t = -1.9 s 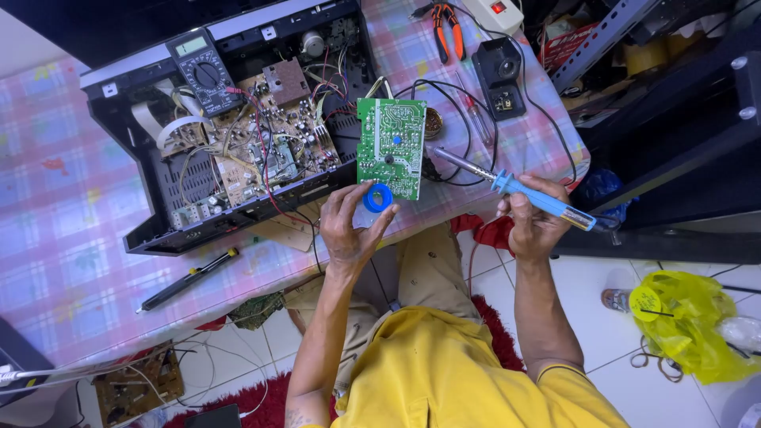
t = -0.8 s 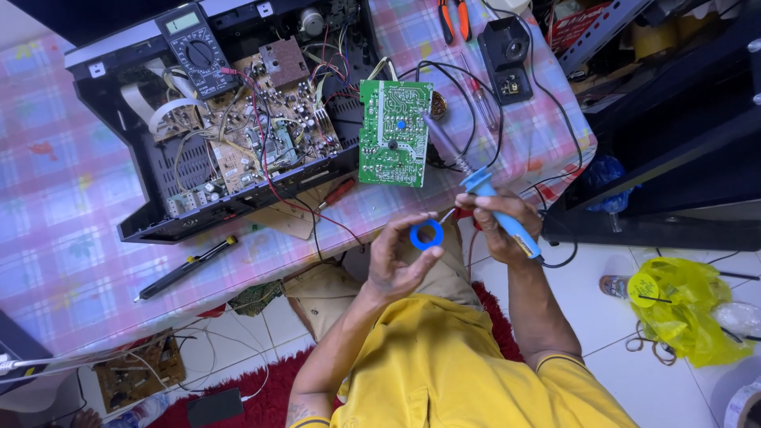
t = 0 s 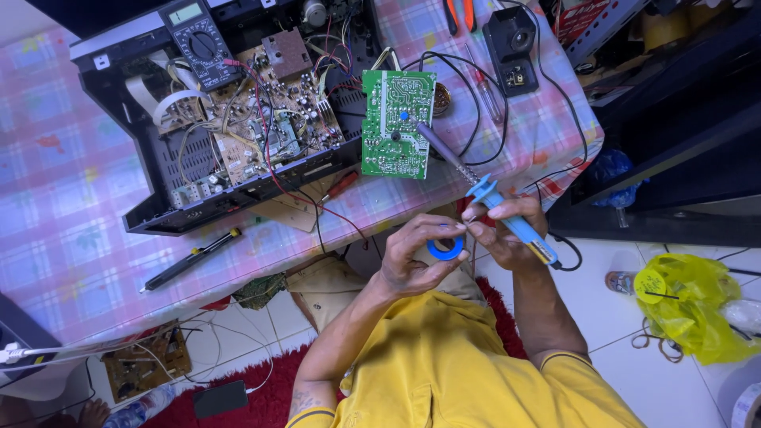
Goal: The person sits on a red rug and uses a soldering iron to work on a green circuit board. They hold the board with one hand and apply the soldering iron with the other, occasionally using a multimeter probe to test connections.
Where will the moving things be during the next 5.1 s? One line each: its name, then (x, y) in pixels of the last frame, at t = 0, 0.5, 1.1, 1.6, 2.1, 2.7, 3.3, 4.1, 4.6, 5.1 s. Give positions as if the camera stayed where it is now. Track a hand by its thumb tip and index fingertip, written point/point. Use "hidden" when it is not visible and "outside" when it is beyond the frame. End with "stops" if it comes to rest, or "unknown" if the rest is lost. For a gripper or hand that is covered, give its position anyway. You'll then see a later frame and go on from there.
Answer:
blue soldering iron: (490, 196) (507, 214) (513, 210) (510, 180) (488, 197) (529, 179) (535, 175) (557, 157) (572, 167) (548, 164)
blue solder wire spool: (445, 245) (451, 241) (441, 242) (425, 237) (412, 244) (362, 220) (354, 198) (373, 177) (385, 168) (368, 188)
left hand: (466, 254)/(463, 231) (478, 242)/(472, 228) (464, 247)/(450, 237) (446, 234)/(446, 212) (443, 232)/(445, 227) (384, 202)/(382, 200) (373, 175)/(371, 177) (389, 156)/(391, 152) (397, 145)/(403, 140) (381, 169)/(386, 163)
right hand: (469, 226)/(492, 216) (482, 224)/(498, 232) (490, 229)/(517, 231) (488, 199)/(509, 201) (471, 218)/(492, 219) (526, 202)/(538, 198) (560, 186)/(544, 163) (555, 167)/(574, 153) (575, 174)/(586, 163) (559, 166)/(562, 159)

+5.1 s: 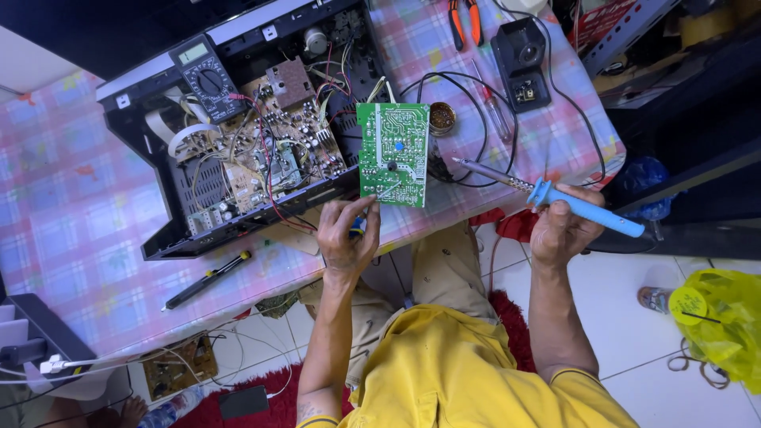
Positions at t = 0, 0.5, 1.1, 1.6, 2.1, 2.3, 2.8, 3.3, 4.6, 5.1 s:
blue soldering iron: (547, 195) (529, 183) (474, 151) (464, 160) (458, 169) (456, 169) (464, 171) (461, 172) (451, 185) (450, 183)
blue solder wire spool: (358, 224) (354, 242) (356, 241) (356, 241) (356, 241) (357, 240) (357, 241) (357, 241) (354, 179) (357, 177)
left hand: (371, 204)/(375, 199) (374, 226)/(371, 224) (373, 224)/(369, 223) (374, 225)/(372, 223) (374, 225)/(372, 225) (374, 225)/(372, 225) (373, 226)/(371, 224) (374, 226)/(372, 224) (367, 159)/(367, 162) (371, 158)/(370, 162)
right hand: (558, 199)/(562, 190) (536, 187)/(542, 172) (480, 151)/(484, 141) (466, 163)/(472, 151) (456, 177)/(465, 162) (453, 177)/(461, 163) (463, 178)/(469, 162) (459, 180)/(465, 166) (450, 196)/(446, 184) (453, 194)/(448, 182)

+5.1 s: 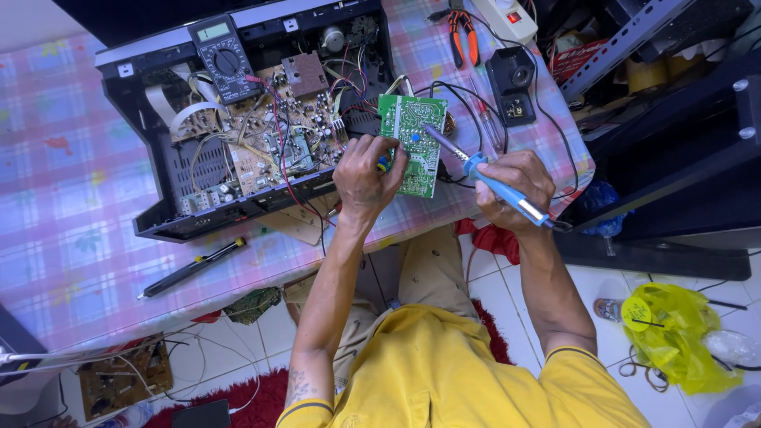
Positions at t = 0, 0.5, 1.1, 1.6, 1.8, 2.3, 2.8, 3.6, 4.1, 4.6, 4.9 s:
blue soldering iron: (478, 169) (478, 168) (489, 166) (474, 156) (481, 141) (546, 141) (523, 145) stops
blue solder wire spool: (383, 163) (370, 179) (368, 224) (370, 226) (369, 224) (371, 225) (383, 218) stops
left hand: (398, 145)/(397, 149) (388, 158)/(388, 162) (390, 210)/(388, 209) (390, 212)/(387, 213) (390, 212)/(386, 213) (393, 213)/(389, 214) (405, 201)/(404, 207) (399, 192)/(407, 200) (402, 191)/(410, 198) (399, 191)/(407, 197) (396, 193)/(405, 198)
right hand: (479, 179)/(476, 167) (480, 178)/(478, 166) (488, 174)/(490, 163) (475, 162)/(477, 149) (485, 146)/(485, 133) (568, 141)/(556, 130) (542, 146)/(534, 145) stops

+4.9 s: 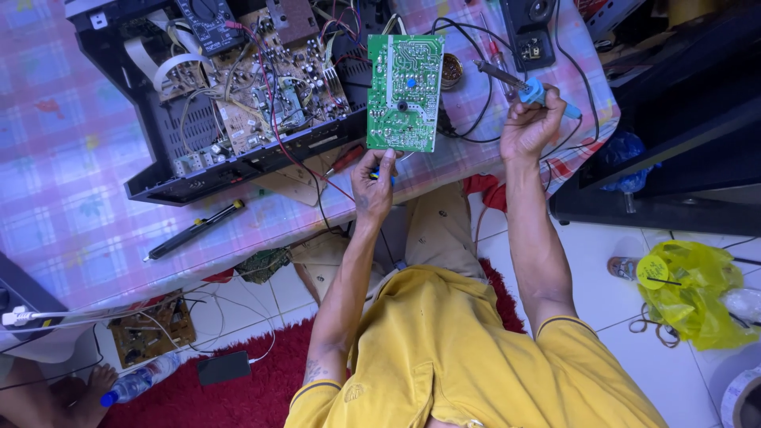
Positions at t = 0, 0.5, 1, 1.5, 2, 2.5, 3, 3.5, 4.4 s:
blue soldering iron: (533, 92) (530, 109) (453, 112) (444, 118) (440, 121) (432, 124) (427, 128) (433, 125) (437, 126)
blue solder wire spool: (377, 174) (367, 195) (357, 179) stops
left hand: (391, 151)/(401, 156) (388, 179)/(385, 177) (379, 158)/(373, 167) (380, 157)/(375, 165) stops
right hand: (553, 91)/(546, 89) (546, 100)/(541, 95) (450, 102)/(451, 104) (437, 113)/(441, 112) (431, 116)/(436, 110) (421, 122)/(427, 119) (418, 125)/(419, 123) (428, 120)/(428, 117) (433, 121)/(434, 122)

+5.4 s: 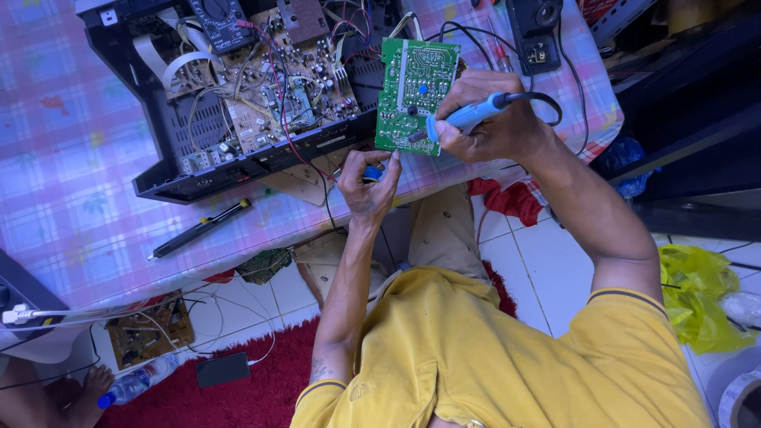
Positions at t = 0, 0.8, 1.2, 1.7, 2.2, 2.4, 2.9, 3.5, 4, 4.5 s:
blue soldering iron: (445, 125) (487, 119) (501, 124) (502, 121) (502, 117) (498, 131) (498, 131) (522, 126) (535, 141) (525, 142)
right hand: (437, 121)/(436, 120) (492, 113)/(487, 109) (511, 120)/(508, 113) (513, 117)/(507, 111) (509, 106)/(508, 106) (503, 125)/(502, 121) (504, 129)/(503, 125) (534, 126)/(532, 117) (553, 139)/(554, 134) (542, 138)/(540, 130)

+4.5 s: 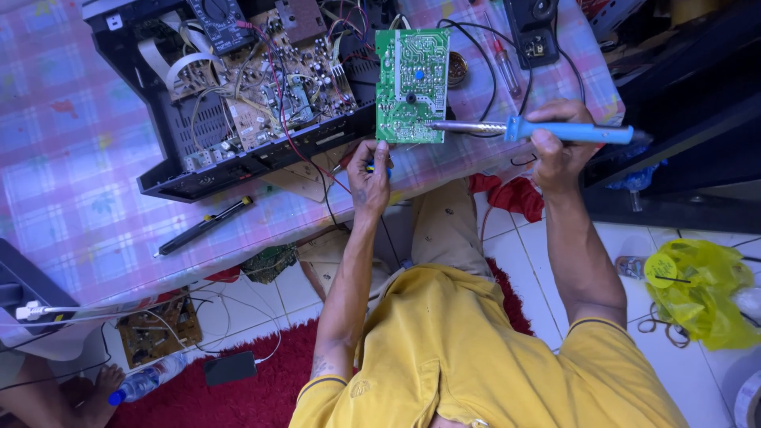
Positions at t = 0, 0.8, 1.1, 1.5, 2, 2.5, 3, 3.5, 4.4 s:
blue soldering iron: (523, 130) (445, 89) (444, 89) (440, 91) (426, 94) (424, 92) (424, 93) (441, 85) (595, 23)
blue solder wire spool: (371, 166) (354, 173) (360, 168) (362, 168) (364, 165) (364, 165) (366, 164) (360, 170) (384, 167)
left hand: (382, 143)/(391, 154) (368, 152)/(367, 155) (376, 148)/(375, 150) (378, 146)/(376, 150) (379, 144)/(377, 148) (381, 144)/(378, 147) (382, 144)/(378, 147) (374, 150)/(372, 151) (394, 146)/(398, 155)
right hand: (540, 125)/(539, 118) (445, 80)/(446, 80) (444, 81)/(445, 81) (437, 83)/(438, 81) (421, 89)/(423, 85) (419, 88)/(421, 81) (418, 88)/(421, 81) (440, 84)/(439, 78) (600, 24)/(597, 16)

